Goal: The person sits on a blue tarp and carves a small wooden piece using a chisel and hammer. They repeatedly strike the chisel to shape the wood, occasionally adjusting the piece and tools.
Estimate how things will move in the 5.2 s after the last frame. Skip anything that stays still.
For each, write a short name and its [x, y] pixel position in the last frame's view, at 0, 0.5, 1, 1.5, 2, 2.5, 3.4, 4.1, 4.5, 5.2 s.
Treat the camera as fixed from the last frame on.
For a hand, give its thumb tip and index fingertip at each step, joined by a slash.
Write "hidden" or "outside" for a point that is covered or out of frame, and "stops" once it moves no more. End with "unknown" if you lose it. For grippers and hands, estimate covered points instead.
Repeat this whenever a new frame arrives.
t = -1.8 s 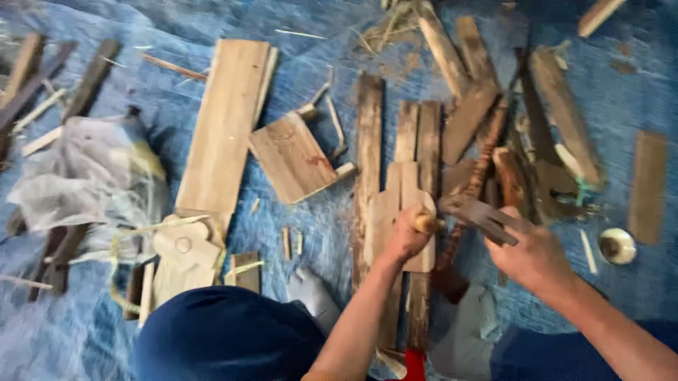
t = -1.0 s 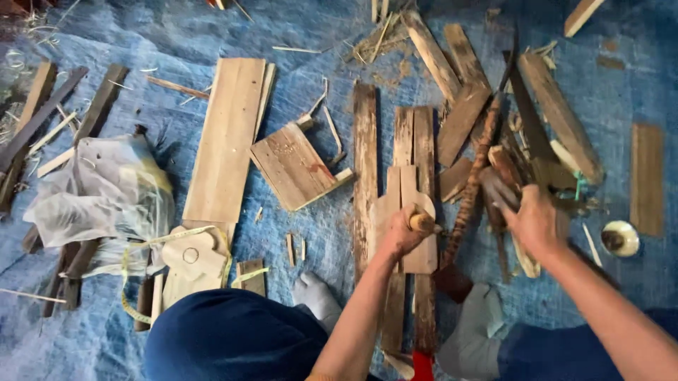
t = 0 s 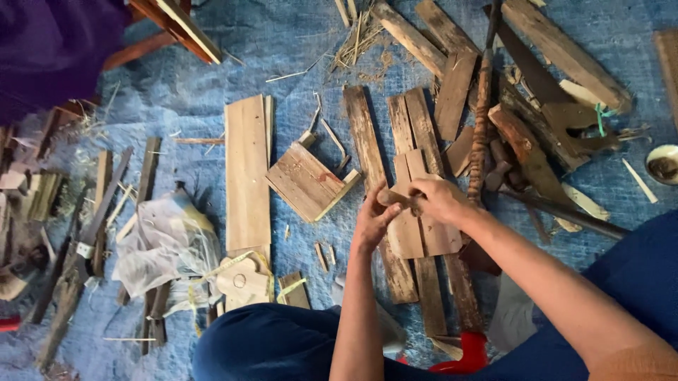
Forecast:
chisel with yellow wooden handle: [398, 200] [430, 190] [457, 172] [435, 184] [430, 197] [405, 209] stops
sandpaper piece, dark red with white back: [479, 257] [479, 257] [479, 257] [479, 257] [479, 257] [479, 257] [479, 257] [468, 260] [447, 256] [415, 181]
carved wooden piece with center hole: [420, 212] [416, 209] [417, 211] [407, 219] [384, 234] stops
left hand: [409, 211]/[387, 184] [414, 243]/[400, 231] [412, 256]/[401, 251] [415, 283]/[408, 263] [257, 208]/[244, 185] [273, 203]/[261, 182] [298, 184]/[293, 161] [339, 156]/[333, 128] [346, 171]/[332, 140] [308, 219]/[306, 216]
right hand: [410, 210]/[402, 193] [409, 176]/[425, 175] [432, 155]/[455, 159] [472, 147]/[468, 155] [451, 172]/[443, 179] [391, 239]/[397, 238] [445, 202]/[451, 190] [457, 258]/[468, 242] [416, 242]/[419, 242] [409, 185]/[413, 185]

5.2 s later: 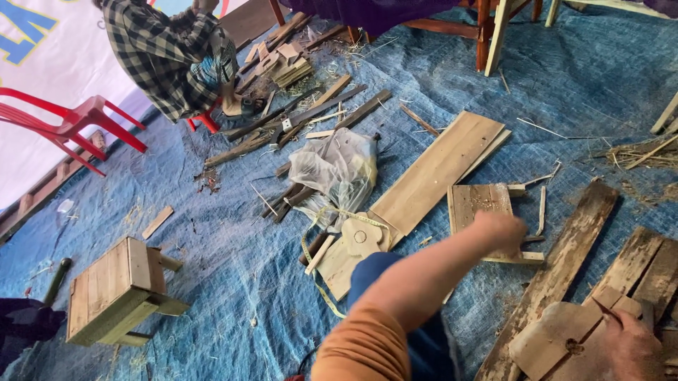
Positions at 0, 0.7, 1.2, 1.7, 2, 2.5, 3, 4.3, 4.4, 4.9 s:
sandpaper piece, dark red with white back: [612, 317] [566, 332] [517, 353] outside outside outside outside outside outside [578, 377]
left hand: [513, 251]/[509, 246] [507, 333]/[500, 316] [510, 341]/[506, 315] [513, 346]/[506, 314] [523, 336]/[515, 319] [532, 345]/[515, 334] [543, 373]/[553, 361] [541, 360]/[551, 347] [539, 358]/[544, 348] [577, 376]/[563, 362]
right hand: [607, 315]/[609, 318] [554, 333]/[552, 328] [527, 339]/[522, 342] [530, 372]/[525, 368] outside [590, 373]/[590, 377] [616, 365]/[623, 368] outside outside/[551, 379] [586, 373]/[597, 371]

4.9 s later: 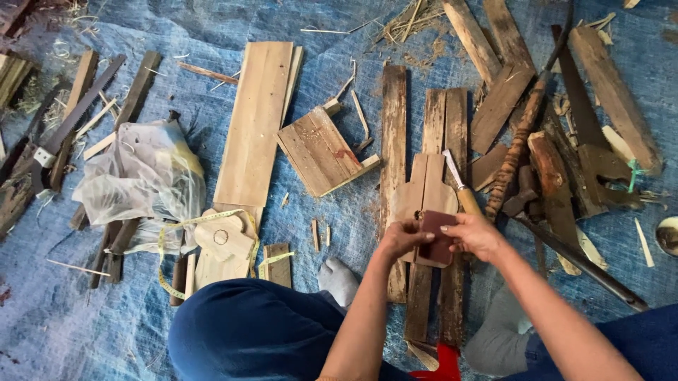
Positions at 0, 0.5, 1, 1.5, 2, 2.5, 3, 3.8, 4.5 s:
sandpaper piece, dark red with white back: [436, 237] [427, 242] [439, 222] [426, 270] [418, 263] [419, 264] [433, 182] [419, 183] [423, 214]
left hand: [435, 238]/[425, 232] [435, 236]/[431, 239] [397, 247]/[389, 239] [398, 252]/[386, 240] [398, 252]/[386, 241] [397, 251]/[387, 239] [388, 242]/[382, 237] [395, 249]/[380, 236] [397, 247]/[382, 233]
right hand: [440, 230]/[446, 222] [423, 244]/[429, 229] [442, 223]/[450, 214] [428, 258]/[423, 257] [422, 267]/[416, 264] [421, 256]/[416, 258] [433, 192]/[433, 186] [432, 186]/[428, 175] [428, 234]/[427, 222]

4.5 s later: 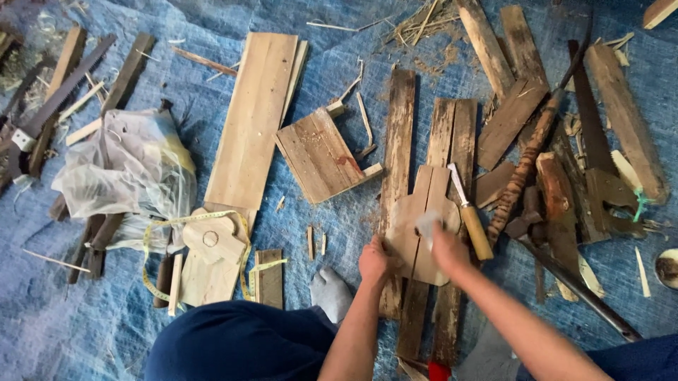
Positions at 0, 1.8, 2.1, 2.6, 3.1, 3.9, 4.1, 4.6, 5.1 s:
sandpaper piece, dark red with white back: [428, 226] [409, 268] [422, 212] [423, 197] [396, 241] [436, 243] [420, 284] [447, 248] [435, 231]
left hand: [399, 259]/[384, 243] [400, 256]/[388, 243] [398, 257]/[389, 246] [391, 253]/[388, 249] stops
right hand: [433, 249]/[431, 235] [413, 262]/[413, 270] [422, 215]/[419, 210] [422, 209]/[420, 191] [402, 257]/[391, 238] [436, 246]/[432, 251] [422, 279]/[425, 274] [440, 269]/[450, 245] [434, 238]/[431, 239]

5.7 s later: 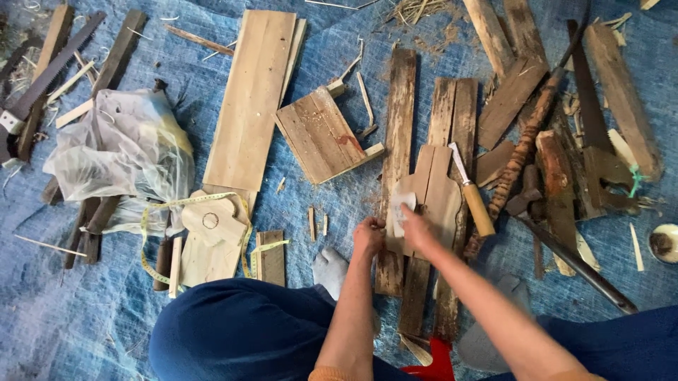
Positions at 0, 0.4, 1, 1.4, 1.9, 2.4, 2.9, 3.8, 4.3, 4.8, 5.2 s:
sandpaper piece, dark red with white back: [403, 213] [407, 268] [409, 223] [411, 206] [417, 234] [426, 206] [402, 249] [413, 225] [435, 270] [448, 295] [448, 295]
carved wooden piece with center hole: [424, 205] [425, 206] [426, 212] [426, 212] [424, 215] [420, 215] [413, 212] [419, 212] [428, 216] [435, 224] [447, 257]
left hand: [384, 231]/[384, 226] [384, 228]/[383, 224] [399, 223]/[395, 222] [411, 208]/[411, 212] [397, 240]/[399, 217] [383, 238]/[395, 210] [380, 235]/[387, 205] [384, 235]/[385, 207] [395, 233]/[384, 207] [390, 237]/[383, 215] [395, 265]/[403, 236]
right hand: [396, 215]/[403, 206] [413, 271]/[399, 262] [407, 253]/[407, 233] [421, 216]/[416, 208] [422, 244]/[419, 229] [430, 218]/[428, 210] [412, 258]/[411, 261] [404, 240]/[409, 234] [425, 273]/[425, 275] [450, 229]/[451, 221] [496, 223]/[505, 223]

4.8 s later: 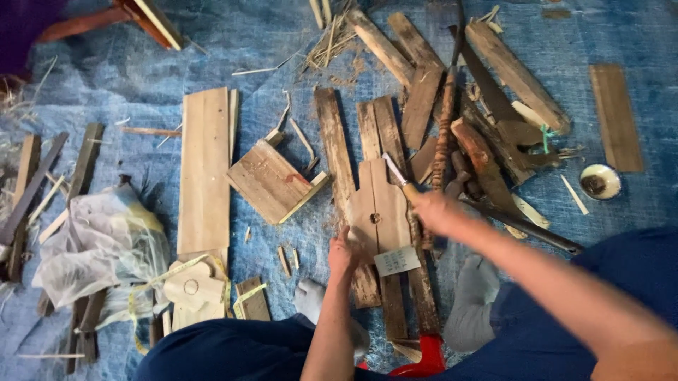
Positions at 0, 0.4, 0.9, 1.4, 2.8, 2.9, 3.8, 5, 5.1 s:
dark metal hammer: [506, 218] [506, 218] [506, 218] [506, 218] [506, 218] [506, 218] [506, 218] [494, 236] [493, 236]
chisel with yellow wooden handle: [409, 189] [409, 189] [404, 206] [407, 208] [408, 211] [411, 211] [474, 150] [459, 164] [459, 164]
carved wooden piece with center hole: [377, 216] [375, 238] [375, 238] [375, 238] [382, 223] stops
left hand: [359, 244]/[348, 226] [364, 267]/[365, 239] [358, 266]/[364, 230] [353, 275]/[355, 235] [397, 280]/[386, 245] [398, 281]/[387, 245] [392, 280]/[379, 242] [397, 283]/[382, 243] [397, 283]/[382, 242]
right hand: [415, 220]/[415, 213] [444, 200]/[454, 198] [405, 229]/[413, 208] [416, 227]/[420, 215] [400, 206]/[413, 195] [407, 205]/[415, 194] [498, 149]/[501, 156] [502, 210]/[503, 212] [497, 207]/[499, 208]

